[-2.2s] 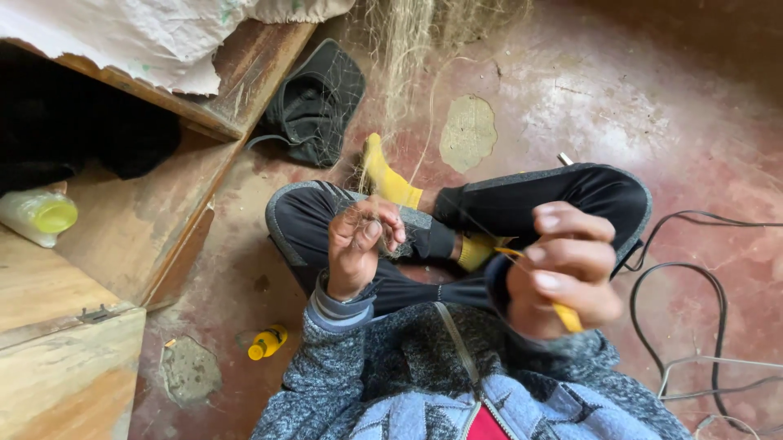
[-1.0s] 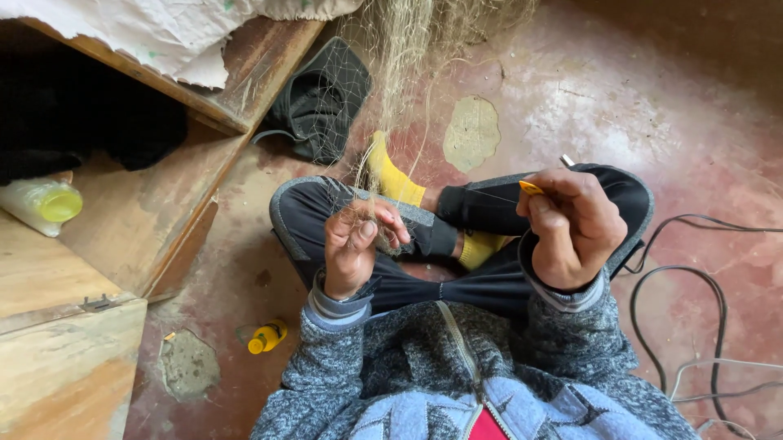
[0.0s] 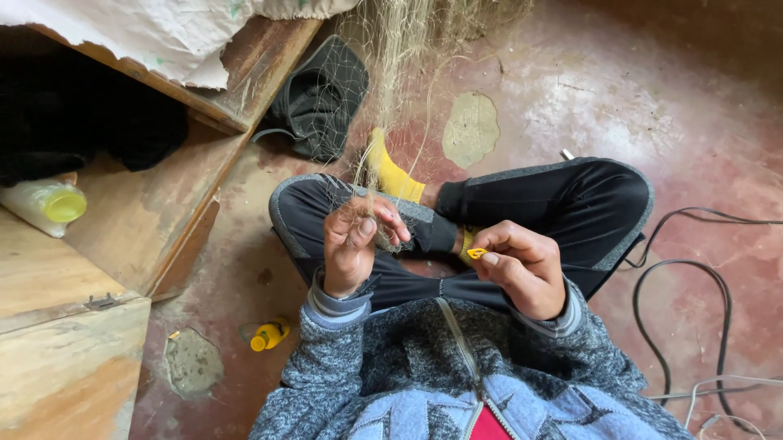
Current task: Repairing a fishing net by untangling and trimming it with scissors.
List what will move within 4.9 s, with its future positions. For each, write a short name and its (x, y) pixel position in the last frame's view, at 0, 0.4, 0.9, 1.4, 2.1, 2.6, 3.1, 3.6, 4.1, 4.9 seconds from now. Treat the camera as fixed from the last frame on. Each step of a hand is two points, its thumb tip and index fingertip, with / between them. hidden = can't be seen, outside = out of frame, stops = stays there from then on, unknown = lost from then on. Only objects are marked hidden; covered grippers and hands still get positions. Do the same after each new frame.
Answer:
yellow netting needle: (478, 254) (478, 249) (462, 213) (420, 188) (447, 183) (446, 184) (452, 183) (425, 182) (419, 182) (402, 194)
left hand: (369, 221)/(388, 221) (368, 221)/(387, 223) (370, 223)/(384, 228) (372, 226)/(384, 229) (375, 232)/(387, 234) (379, 230)/(390, 232) (380, 235)/(391, 235) (376, 235)/(388, 236) stops
right hand: (484, 253)/(472, 253) (483, 248)/(471, 246) (464, 216)/(449, 210) (423, 197)/(418, 189) (437, 177)/(429, 172) (435, 179)/(427, 175) (446, 181)/(439, 174) (427, 174)/(419, 176) (420, 179)/(414, 176) (406, 187)/(398, 188)

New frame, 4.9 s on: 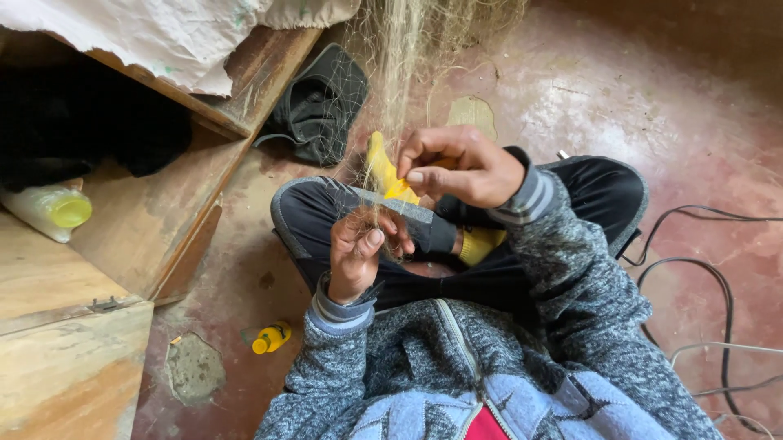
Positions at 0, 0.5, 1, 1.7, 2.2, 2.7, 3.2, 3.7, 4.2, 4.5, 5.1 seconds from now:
yellow netting needle: (404, 183) (391, 179) (420, 195) (430, 193) (421, 390) (449, 321) (475, 208) (460, 227) (459, 253) (437, 231) (452, 238)
left hand: (379, 232)/(393, 233) (377, 226)/(392, 231) (372, 219)/(384, 232) (372, 215)/(383, 228) (375, 226)/(382, 237) (373, 227)/(381, 240) (375, 230)/(384, 241) (381, 232)/(389, 242) (387, 234)/(393, 239) (392, 237)/(398, 244) (398, 238)/(407, 244)
right hand: (407, 177)/(400, 178) (410, 165)/(387, 167) (420, 168)/(419, 189) (404, 220)/(407, 226) (432, 389)/(416, 400) (455, 324)/(432, 336) (480, 206)/(455, 200) (463, 225)/(447, 190) (457, 243)/(456, 215) (435, 215)/(436, 174) (449, 222)/(438, 179)

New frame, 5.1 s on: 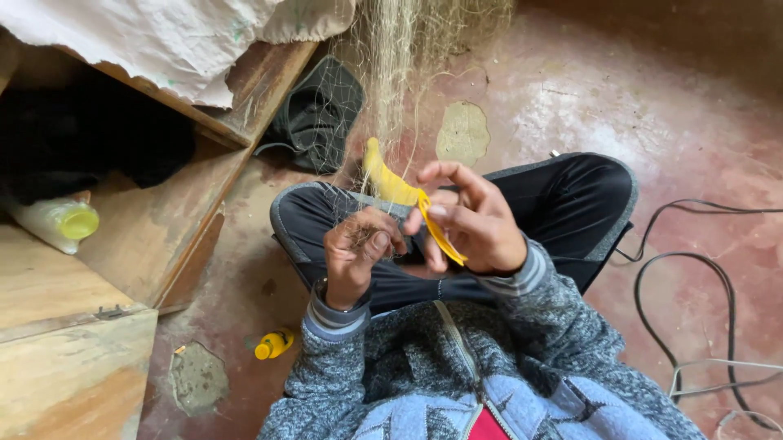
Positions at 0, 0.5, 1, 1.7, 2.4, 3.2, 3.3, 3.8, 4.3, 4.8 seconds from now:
fishing net: (388, 98) (386, 99) (387, 97) (389, 101) (389, 93) (365, 88) (360, 87) (347, 64) (370, 37) (393, 35)
yellow netting needle: (437, 230) (415, 216) (413, 203) (453, 178) (515, 139) (443, 181) (419, 194) (437, 188) (436, 156) (451, 136)
left hand: (386, 232)/(395, 238) (385, 235)/(391, 240) (389, 237)/(396, 240) (396, 234)/(403, 240) (390, 229)/(397, 233) (364, 213)/(372, 223) (362, 208)/(370, 220) (362, 166)/(357, 180) (387, 127)/(365, 137) (404, 119)/(409, 119)
right hand: (433, 214)/(422, 174) (409, 200)/(414, 158) (412, 188)/(399, 165) (442, 181)/(433, 174) (563, 135)/(544, 144) (449, 140)/(443, 145) (419, 152)/(416, 160) (438, 151)/(430, 155) (439, 127)/(432, 134) (463, 108)/(455, 114)

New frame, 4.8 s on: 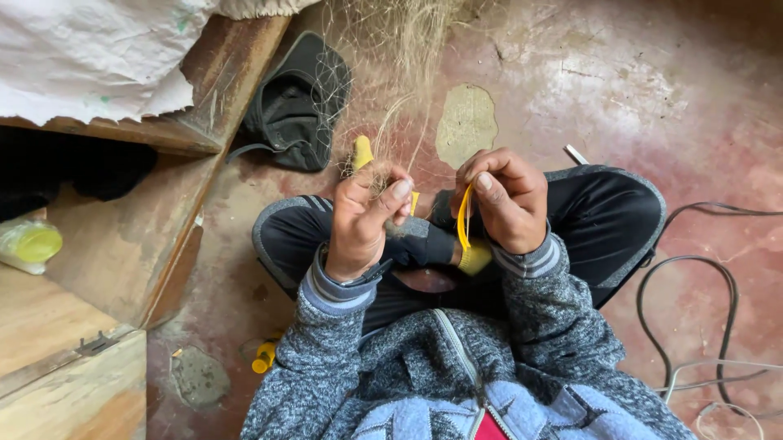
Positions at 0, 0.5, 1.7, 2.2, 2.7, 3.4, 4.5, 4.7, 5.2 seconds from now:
fishing net: (389, 73) (383, 72) (378, 90) (377, 95) (377, 97) (369, 104) (371, 120) (372, 115) (365, 124)
yellow netting needle: (464, 214) (453, 205) (528, 228) (514, 252) (466, 220) (424, 248) (405, 225) (408, 227) (507, 216)
left hand: (405, 184)/(410, 179) (399, 180)/(407, 185) (392, 195)/(402, 200) (394, 199)/(403, 204) (394, 202)/(403, 201) (374, 213)/(384, 217) (393, 236)/(400, 234) (384, 227)/(391, 225) (377, 235)/(386, 239)
right hand: (480, 180)/(470, 183) (468, 171)/(459, 180) (550, 192)/(537, 186) (518, 228)/(505, 213) (469, 224)/(460, 212) (420, 217)/(429, 206) (415, 212)/(427, 173) (417, 217)/(421, 179) (546, 225)/(549, 216)

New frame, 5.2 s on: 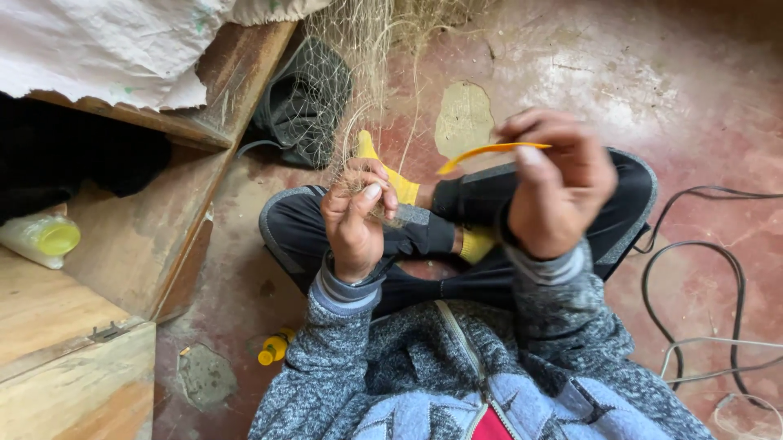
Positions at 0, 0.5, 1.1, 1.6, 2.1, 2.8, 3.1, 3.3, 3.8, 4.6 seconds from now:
fishing net: (362, 79) (363, 79) (358, 85) (350, 92) (347, 97) (353, 104) (358, 102) (352, 98) (328, 112) (328, 106)
yellow netting needle: (492, 149) (584, 168) (491, 172) (437, 188) (387, 202) (372, 241) (400, 290) (488, 397) (475, 228) (466, 190)
left hand: (375, 186)/(384, 192) (376, 192)/(385, 198) (375, 197)/(384, 203) (372, 204)/(387, 197) (365, 207)/(375, 212) (364, 221)/(381, 214) (374, 221)/(384, 226) (359, 208)/(377, 208) (348, 212)/(362, 217) (342, 209)/(353, 212)
right hand: (526, 151)/(530, 148) (611, 150)/(608, 138) (495, 161)/(484, 154) (389, 162)/(384, 160) (394, 184)/(379, 194) (361, 265)/(364, 242) (396, 321)/(396, 337) (491, 416)/(481, 399) (475, 225)/(462, 226) (468, 178)/(461, 176)

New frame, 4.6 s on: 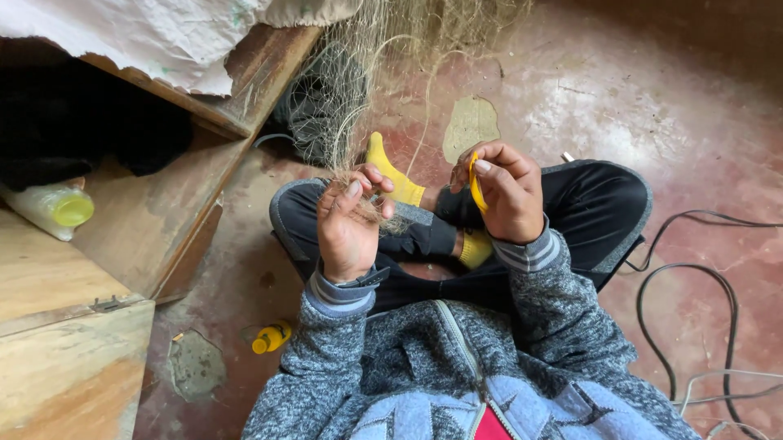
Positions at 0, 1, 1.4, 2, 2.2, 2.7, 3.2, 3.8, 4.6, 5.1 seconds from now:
fishing net: (356, 88) (371, 96) (360, 96) (367, 96) (368, 98) (370, 108) (364, 101) (359, 86) (364, 81) (372, 70)
yellow netting needle: (475, 182) (466, 192) (474, 197) (470, 194) (478, 291) (487, 401) (488, 376) stops
small scissors: (568, 156) (568, 156) (568, 156) (568, 156) (568, 156) (568, 156) (568, 156) (568, 156) (568, 153) (560, 182)
left hand: (359, 186)/(369, 189) (371, 214)/(380, 203) (365, 212)/(373, 205) (359, 220)/(372, 212) (359, 224)/(376, 208) (356, 239)/(377, 218) (343, 235)/(369, 212) (331, 235)/(362, 197) (328, 234)/(360, 196) (334, 223)/(368, 199)
right hand: (478, 166)/(472, 166) (464, 178)/(458, 180) (478, 181)/(470, 180) (470, 192)/(461, 186) (483, 306)/(475, 299) (486, 438)/(486, 436) (636, 178)/(614, 171) (701, 140)/(697, 128) (690, 162)/(689, 147) (564, 254)/(562, 204)

